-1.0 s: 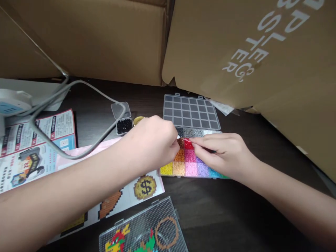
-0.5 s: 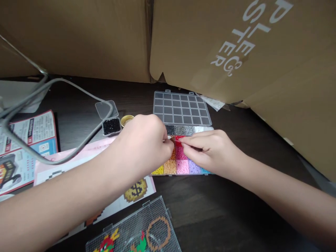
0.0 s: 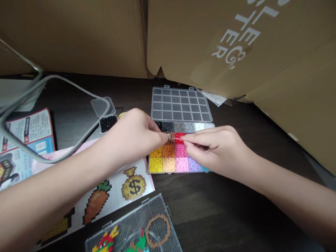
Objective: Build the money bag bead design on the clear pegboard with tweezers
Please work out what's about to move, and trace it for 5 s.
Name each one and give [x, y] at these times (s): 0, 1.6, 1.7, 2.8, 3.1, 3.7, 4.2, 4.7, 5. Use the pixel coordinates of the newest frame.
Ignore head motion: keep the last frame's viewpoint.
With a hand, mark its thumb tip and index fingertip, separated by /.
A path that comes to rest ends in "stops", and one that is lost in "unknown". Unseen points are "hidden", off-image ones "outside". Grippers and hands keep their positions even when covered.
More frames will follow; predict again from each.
small white plastic spoon: [167, 136] [149, 150] [128, 181] [125, 216] [128, 221] [135, 222] [141, 223] [104, 205] [98, 205]
pink tweezers: [195, 144] [224, 206] [201, 236] [169, 209] [171, 206] [173, 206] [175, 207] [175, 205] [173, 205]
spoonful of brown beads: hidden [164, 142] [147, 167] [143, 205] [146, 206] hidden hidden [146, 210] [146, 210]
left hand: [167, 136]/[161, 146] [147, 149]/[125, 158] [125, 177]/[103, 194] [122, 215]/[126, 229] [131, 225]/[134, 238] [127, 244]/[138, 237] [125, 249]/[129, 243] [109, 210]/[109, 204] [104, 208]/[102, 206]
right hand: [186, 144]/[187, 153] [219, 207]/[209, 189] [188, 236]/[172, 235] [164, 214]/[161, 209] [164, 215]/[164, 207] [164, 216]/[166, 206] [163, 214]/[166, 206] [166, 212]/[168, 208] [165, 212]/[165, 211]

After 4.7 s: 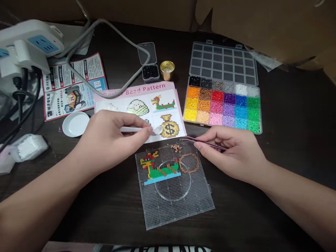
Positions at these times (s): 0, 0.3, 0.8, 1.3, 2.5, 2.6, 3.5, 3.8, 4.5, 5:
pink tweezers: [206, 143] [203, 144] [201, 145] [203, 144] [208, 155] [208, 155] [205, 155] [205, 153] [205, 147] [204, 143]
left hand: [152, 133]/[149, 133] [146, 133]/[142, 134] [144, 134]/[145, 128] [148, 133]/[151, 124] [146, 133]/[147, 132] [146, 134]/[146, 133] [147, 135]/[147, 131] [148, 134]/[148, 130] [153, 134]/[151, 130] [151, 135]/[152, 132]
right hand: [197, 147]/[198, 146] [195, 149]/[195, 148] [194, 149]/[192, 150] [197, 150]/[195, 149] [202, 158]/[203, 162] [203, 159]/[203, 161] [203, 159]/[203, 160] [202, 158]/[202, 160] [199, 150]/[198, 152] [198, 147]/[197, 148]

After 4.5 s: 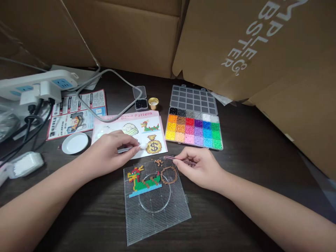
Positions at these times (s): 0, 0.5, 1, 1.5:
pink tweezers: [180, 160] [180, 157] [183, 156] [186, 151]
right hand: [175, 163]/[176, 165] [174, 161]/[175, 161] [178, 159]/[178, 158] [183, 156]/[181, 153]

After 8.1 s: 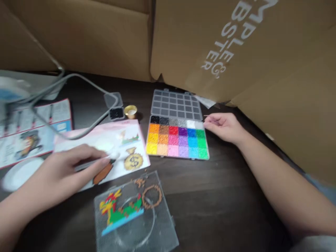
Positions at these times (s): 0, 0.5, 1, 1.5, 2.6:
small white plastic spoon: [102, 157] [109, 159] [106, 156] [97, 150] [185, 121]
left hand: [112, 160]/[110, 161] [108, 163]/[112, 160] [109, 160]/[112, 157] [101, 147]/[103, 148] [180, 120]/[173, 127]
right hand: [204, 127]/[208, 128] [206, 126]/[207, 126] [204, 128]/[208, 126] [205, 124]/[213, 126] [196, 124]/[205, 125]

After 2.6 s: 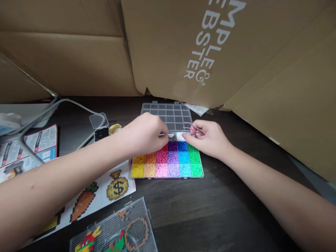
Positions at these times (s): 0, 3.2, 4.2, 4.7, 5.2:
small white plastic spoon: [170, 136] hidden hidden hidden [41, 205]
pink tweezers: [195, 131] [150, 208] [180, 134] [178, 130] [148, 218]
right hand: [185, 136]/[195, 137] [147, 209]/[142, 214] [175, 140]/[175, 140] [173, 135]/[180, 138] [146, 214]/[151, 216]

